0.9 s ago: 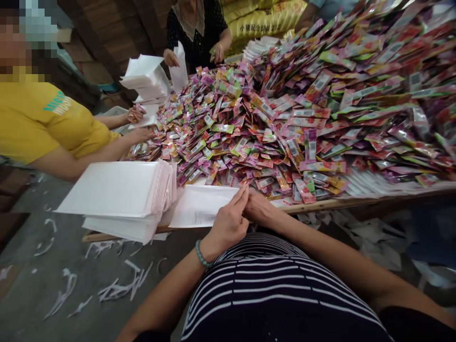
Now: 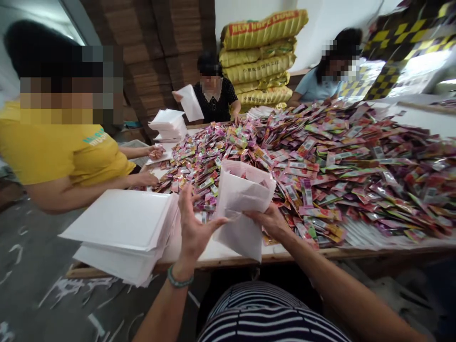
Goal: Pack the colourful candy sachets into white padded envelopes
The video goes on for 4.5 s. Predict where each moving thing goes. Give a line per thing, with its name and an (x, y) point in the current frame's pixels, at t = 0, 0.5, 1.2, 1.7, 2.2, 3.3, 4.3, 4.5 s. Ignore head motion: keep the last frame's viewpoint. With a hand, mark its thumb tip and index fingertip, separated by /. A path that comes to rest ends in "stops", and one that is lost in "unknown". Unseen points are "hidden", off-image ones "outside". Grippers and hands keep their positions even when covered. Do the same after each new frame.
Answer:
white padded envelope: (242, 209) (242, 200) (254, 207) (276, 240) (282, 239) (280, 245) (280, 252) (278, 252)
envelope adhesive backing strip: hidden hidden hidden (280, 193) (322, 189) hidden hidden hidden
left hand: (232, 215)/(201, 186) (243, 226)/(236, 213) (238, 202)/(242, 204) (255, 201)/(257, 198) (261, 204)/(263, 200) (260, 215)/(259, 213) (239, 234)/(251, 228) (240, 235)/(252, 229)
right hand: (243, 211)/(241, 207) (251, 217)/(250, 209) (270, 194)/(269, 195) (296, 198)/(294, 197) (339, 182)/(329, 183) (282, 215)/(282, 213) (298, 242)/(284, 227) (293, 251)/(278, 234)

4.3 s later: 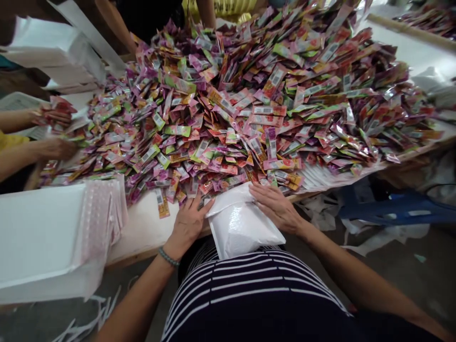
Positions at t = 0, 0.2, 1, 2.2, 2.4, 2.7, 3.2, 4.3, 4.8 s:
white padded envelope: (241, 223) (239, 224) (234, 233) (248, 210) (328, 131) outside hidden hidden hidden
heap of colourful candy sachets: (246, 105) (246, 105) (246, 105) (246, 105) (246, 105) (246, 105) (246, 105) (193, 105) (221, 86)
left hand: (200, 211)/(213, 200) (201, 212)/(214, 201) (199, 220)/(206, 223) unknown
right hand: (258, 207)/(245, 194) (254, 217)/(239, 202) (210, 238)/(213, 225) (258, 215)/(249, 203) (392, 83)/(367, 102) outside (223, 199)/(212, 197) (232, 162)/(222, 157) (240, 70)/(243, 47)

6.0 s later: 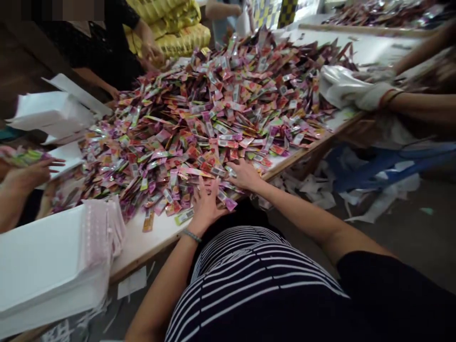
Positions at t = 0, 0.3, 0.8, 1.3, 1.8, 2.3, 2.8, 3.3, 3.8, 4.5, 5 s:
bunch of purple and mixed candy sachets: hidden hidden hidden hidden (191, 189) (196, 187) (190, 188) (183, 202) (177, 200) (182, 204) (169, 209)
heap of colourful candy sachets: (210, 123) (211, 111) (207, 113) (198, 123) stops
left hand: (233, 210)/(217, 180) (217, 188)/(217, 165) (165, 137)/(156, 113) (206, 205)/(206, 198) (194, 191)/(195, 188) (200, 195)/(199, 187) (191, 192)/(196, 185) (189, 217)/(192, 211) (186, 197)/(187, 196) (185, 210)/(184, 204) (180, 201)/(179, 202)
right hand: (226, 178)/(227, 162) (222, 173)/(219, 163) (204, 139)/(204, 119) (228, 189)/(228, 185) (220, 170)/(223, 171) (196, 191)/(200, 184) (184, 182)/(185, 188) (202, 181)/(216, 183) (183, 215)/(177, 204) (218, 187)/(218, 180) (202, 175)/(206, 177)

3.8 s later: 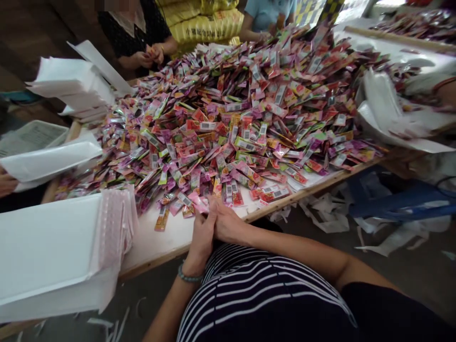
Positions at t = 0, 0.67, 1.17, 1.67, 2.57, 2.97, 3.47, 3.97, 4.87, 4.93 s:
white padded envelope: (53, 242) (53, 242) (53, 242) (53, 242) (53, 242) (53, 242) (15, 276) (154, 209) (180, 197) (178, 200)
bunch of purple and mixed candy sachets: (202, 203) (203, 206) (195, 213) (194, 213) (209, 198) (216, 213) (230, 212) (240, 203) (233, 200) (231, 207)
left hand: (216, 203)/(213, 201) (206, 214)/(204, 206) (209, 208)/(205, 206) (205, 207)/(200, 208) (205, 196)/(217, 192) (207, 212)/(219, 210) (83, 250)/(74, 245) (180, 226)/(185, 224) (222, 208)/(227, 208) (220, 207)/(224, 208)
right hand: (206, 221)/(199, 206) (244, 195)/(244, 186) (232, 180)/(234, 182) (224, 189)/(228, 190) (205, 222)/(202, 191) (211, 223)/(206, 218) (216, 210)/(234, 211) (229, 220)/(224, 212) (236, 206)/(234, 208) (235, 206)/(233, 207)

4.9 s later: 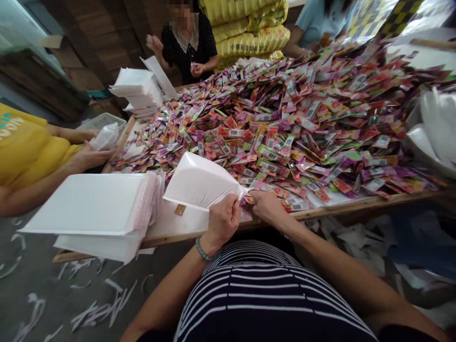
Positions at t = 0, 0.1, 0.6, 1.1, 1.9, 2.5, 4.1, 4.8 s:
white padded envelope: (202, 184) (200, 187) (202, 193) (203, 193) (187, 168) (192, 190) (200, 212) (200, 212)
bunch of purple and mixed candy sachets: (247, 199) (244, 205) (239, 204) (228, 196) (191, 167) hidden hidden hidden
bunch of red candy sachets: hidden hidden hidden hidden hidden hidden (272, 171) (264, 183)
left hand: (236, 202)/(240, 203) (234, 201)/(237, 203) (231, 200)/(234, 200) (233, 199)/(233, 199) (168, 158)/(166, 164) (210, 196)/(208, 203) (284, 173)/(276, 173) (280, 175)/(273, 177)
right hand: (248, 205)/(247, 206) (248, 204)/(245, 205) (238, 209)/(231, 199) (240, 198)/(242, 193) (207, 157)/(208, 164) (270, 176)/(269, 177) (274, 180)/(272, 179) (315, 155)/(308, 153)

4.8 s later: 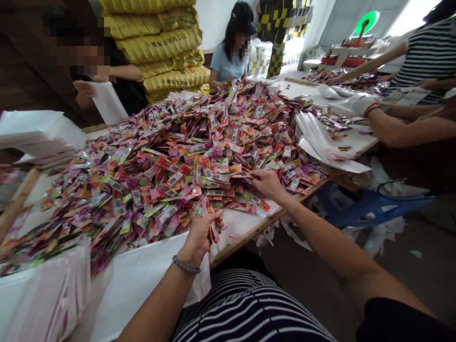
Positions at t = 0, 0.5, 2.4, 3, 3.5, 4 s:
bunch of red candy sachets: (212, 222) (221, 232) hidden (183, 234) (194, 230) (218, 228)
left hand: (224, 210)/(220, 213) (229, 214)/(229, 218) unknown
right hand: (249, 178)/(245, 177) (241, 200)/(248, 192) (209, 179)/(213, 174) (209, 180)/(209, 181) (194, 224)/(192, 214) (210, 238)/(209, 218)

